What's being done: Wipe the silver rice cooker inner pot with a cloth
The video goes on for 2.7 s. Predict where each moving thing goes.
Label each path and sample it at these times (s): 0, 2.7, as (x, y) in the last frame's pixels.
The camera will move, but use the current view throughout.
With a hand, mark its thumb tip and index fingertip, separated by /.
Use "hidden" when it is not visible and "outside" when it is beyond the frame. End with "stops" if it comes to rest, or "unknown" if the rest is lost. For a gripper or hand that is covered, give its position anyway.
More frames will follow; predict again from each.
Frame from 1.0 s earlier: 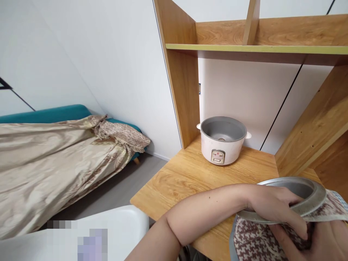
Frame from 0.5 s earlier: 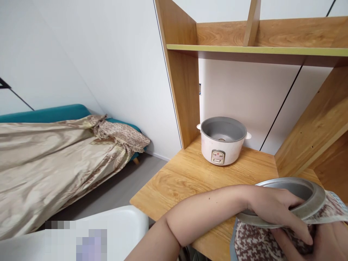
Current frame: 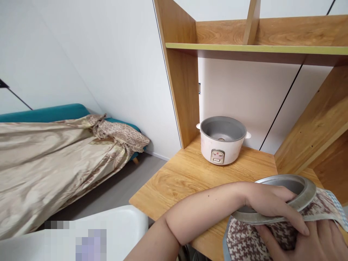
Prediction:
left hand: (311, 242)/(305, 230) (305, 241)/(307, 241)

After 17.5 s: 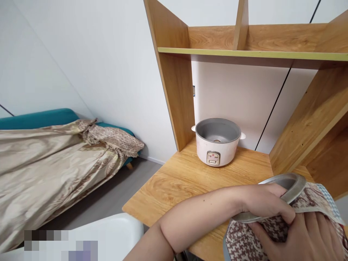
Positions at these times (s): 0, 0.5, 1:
silver inner pot: (270, 203) (273, 210) (271, 206)
left hand: (296, 226)/(294, 219) (297, 241)/(295, 235) (300, 235)/(300, 227)

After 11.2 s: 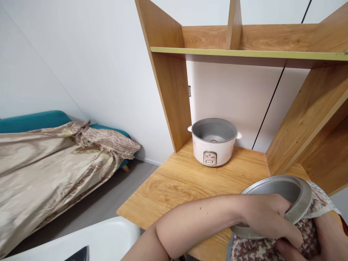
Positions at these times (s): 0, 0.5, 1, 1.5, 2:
left hand: (299, 252)/(286, 242) (295, 238)/(289, 231) (296, 247)/(289, 239) (299, 243)/(291, 236) (300, 252)/(292, 243)

